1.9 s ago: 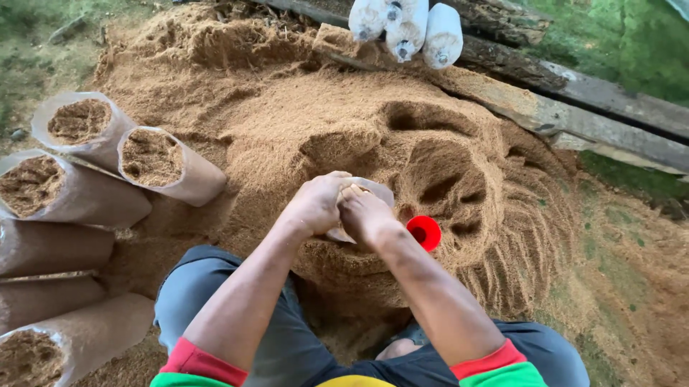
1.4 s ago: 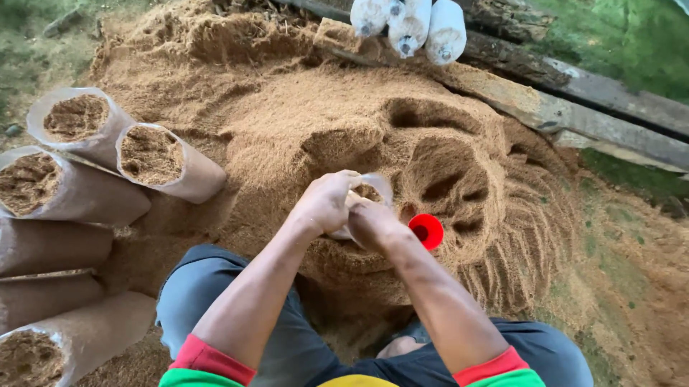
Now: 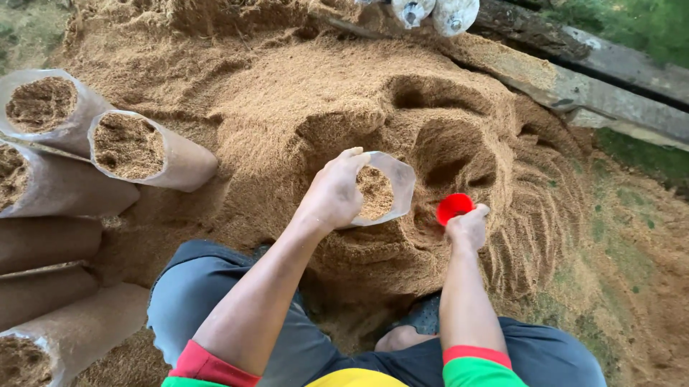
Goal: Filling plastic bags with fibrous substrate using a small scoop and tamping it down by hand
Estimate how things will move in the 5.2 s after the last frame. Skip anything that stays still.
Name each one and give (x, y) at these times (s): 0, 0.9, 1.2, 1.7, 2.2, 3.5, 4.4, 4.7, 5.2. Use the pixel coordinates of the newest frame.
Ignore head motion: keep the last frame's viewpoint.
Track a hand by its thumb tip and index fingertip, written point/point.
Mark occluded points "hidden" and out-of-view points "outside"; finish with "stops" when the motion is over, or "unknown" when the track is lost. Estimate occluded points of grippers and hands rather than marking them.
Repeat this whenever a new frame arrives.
translucent plastic bag of substrate: (377, 190) (384, 187) (388, 185) (376, 192) (382, 183) (381, 188) (373, 191) (364, 195) (364, 186)
small red funnel scoop: (454, 210) (435, 190) (467, 170) (401, 177) (458, 176) (405, 169) (433, 195) stops
left hand: (348, 191)/(369, 160) (355, 186)/(380, 161) (365, 182)/(383, 151) (366, 184)/(382, 151) (359, 181)/(371, 150) (366, 177)/(383, 148) (342, 189)/(349, 165) (344, 188)/(345, 159) (333, 189)/(330, 150)
right hand: (462, 222)/(474, 214) (435, 189)/(431, 187) (468, 176)/(465, 168) (390, 199)/(421, 160) (437, 184)/(479, 171) (397, 193)/(430, 151) (446, 174)/(448, 170) (368, 174)/(354, 172) (357, 206)/(355, 203)

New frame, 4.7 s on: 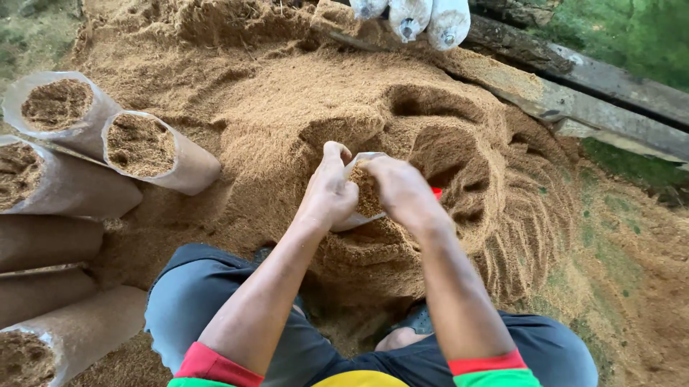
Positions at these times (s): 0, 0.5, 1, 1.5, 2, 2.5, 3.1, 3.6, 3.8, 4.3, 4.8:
translucent plastic bag of substrate: (365, 193) (364, 186) (365, 183) (358, 192) (353, 183) (351, 187) stops
left hand: (346, 186)/(347, 158) (336, 187)/(333, 151) (331, 189)/(331, 154) (338, 192)/(337, 162) (373, 202)/(376, 197) (381, 188)/(381, 195) (387, 203)/(378, 211) (369, 208)/(362, 209) (372, 206)/(368, 209) (373, 183)/(376, 189) (388, 203)/(387, 207)
right hand: (369, 174)/(356, 172) (357, 206)/(355, 204) (356, 206)/(351, 206) (369, 187)/(369, 178) (389, 185)/(393, 189) (385, 189)/(384, 191) (390, 186)/(389, 195) (390, 187)/(389, 190) (391, 188)/(390, 191) (388, 190)/(386, 195) (397, 187)/(395, 190)

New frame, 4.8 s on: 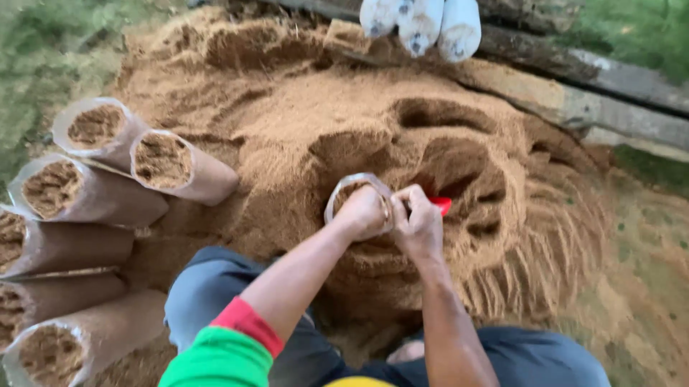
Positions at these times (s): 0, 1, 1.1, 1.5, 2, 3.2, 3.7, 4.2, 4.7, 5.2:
translucent plastic bag of substrate: (355, 200) (369, 215) (366, 210) (353, 212) (363, 200) (359, 201) (365, 196) (361, 199) (364, 201) (372, 197)
left hand: (391, 214)/(392, 218) (367, 199)/(369, 201) (355, 183)/(357, 184) (341, 195)/(350, 187) (353, 192)/(366, 181) (335, 200)/(329, 200) (337, 192)/(328, 195) (336, 213)/(326, 220) (337, 216)/(340, 222) (344, 213)/(350, 215)
right hand: (396, 197)/(394, 201) (393, 199)/(392, 204) (393, 201)/(393, 204) (341, 252)/(353, 199) (341, 258)/(345, 204) (354, 254)/(357, 196) (352, 257)/(338, 203) (358, 236)/(359, 236) (347, 235)/(344, 232) (338, 226)/(337, 225)

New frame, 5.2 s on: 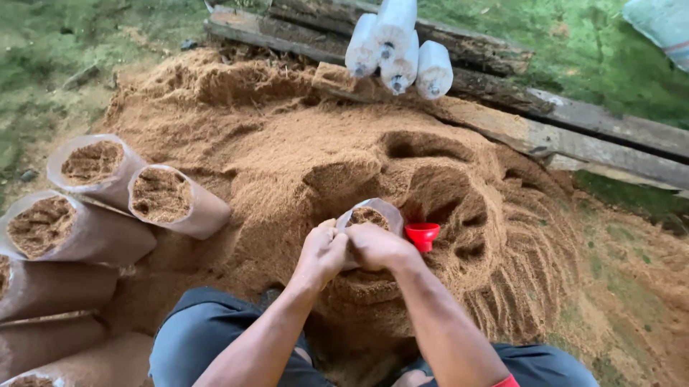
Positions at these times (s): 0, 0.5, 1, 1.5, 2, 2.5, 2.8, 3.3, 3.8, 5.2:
translucent plastic bag of substrate: (369, 224) (368, 222) (368, 227) (370, 222) (373, 219) (380, 213) (383, 213) (373, 217) (376, 214) (361, 221)
small red funnel scoop: (422, 235) (422, 235) (422, 235) (417, 223) (430, 206) (430, 206) (444, 193) (393, 198) (433, 196) (434, 237)
left hand: (342, 239)/(347, 242) (344, 234)/(349, 241) (346, 232)/(343, 220) (352, 227)/(355, 224) (353, 223)/(360, 226) (358, 219)/(365, 227) (362, 214)/(366, 221) (363, 210)/(367, 217) (354, 214)/(360, 219) (335, 228)/(340, 229)
right hand: (338, 253)/(337, 252) (336, 236)/(336, 241) (432, 217)/(443, 227) (421, 219)/(430, 226) (421, 216)/(436, 205) (434, 215)/(432, 211) (451, 205)/(445, 197) (394, 222)/(405, 189) (436, 211)/(453, 198) (344, 250)/(336, 241)

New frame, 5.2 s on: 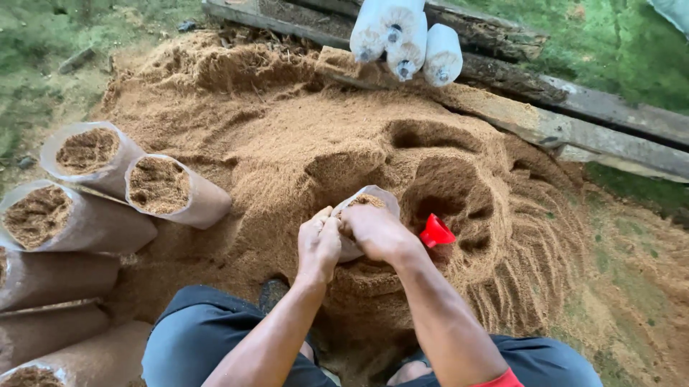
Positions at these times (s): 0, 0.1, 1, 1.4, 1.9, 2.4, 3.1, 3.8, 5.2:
translucent plastic bag of substrate: (366, 215) (368, 216) (367, 218) (365, 220) (361, 226) (360, 224) (354, 227) (373, 234) (366, 225)
left hand: (338, 222)/(344, 223) (340, 223)/(346, 224) (339, 226)/(347, 236) (339, 227)/(337, 217) (336, 228)/(340, 228) (381, 227)/(379, 228) (375, 238)/(378, 245) (371, 223)/(362, 220) (347, 206)/(342, 205)
right hand: (347, 245)/(340, 235) (347, 240)/(341, 232) (340, 228)/(331, 233) (351, 248)/(344, 250) (376, 225)/(394, 205) (393, 229)/(396, 230) (395, 234)/(398, 231) (398, 232)/(400, 234) (440, 234)/(438, 248)

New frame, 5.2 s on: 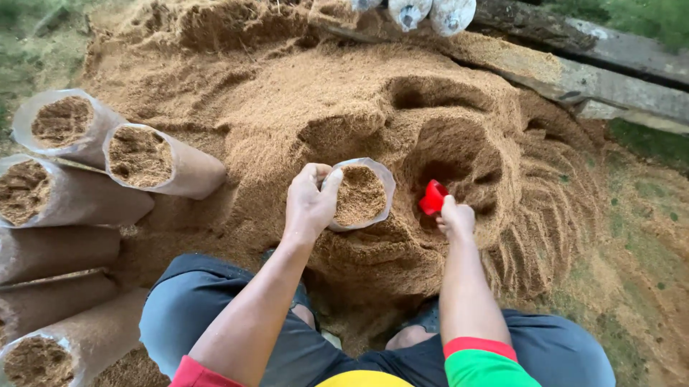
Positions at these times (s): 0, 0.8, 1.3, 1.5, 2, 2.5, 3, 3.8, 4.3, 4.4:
translucent plastic bag of substrate: (358, 195) (364, 192) (370, 187) (374, 185) (368, 191) (366, 189) (363, 193) (350, 203) (363, 189) (363, 188)
small red funnel scoop: (433, 198) (440, 197) (436, 183) (448, 165) (384, 174) (422, 196) stops
left hand: (338, 175)/(333, 173) (337, 177)/(338, 164) (339, 166)/(342, 153) (345, 163)/(348, 151) (344, 162)/(349, 151) (338, 170)/(337, 158) (335, 173)/(341, 162) stops
right hand: (443, 200)/(441, 214) (435, 211)/(451, 193) (432, 189)/(433, 181) (443, 177)/(445, 163) (390, 196)/(399, 159) (424, 197)/(440, 194) (374, 174)/(367, 183) (341, 179)/(337, 176) (335, 241)/(328, 194) (337, 250)/(329, 194)

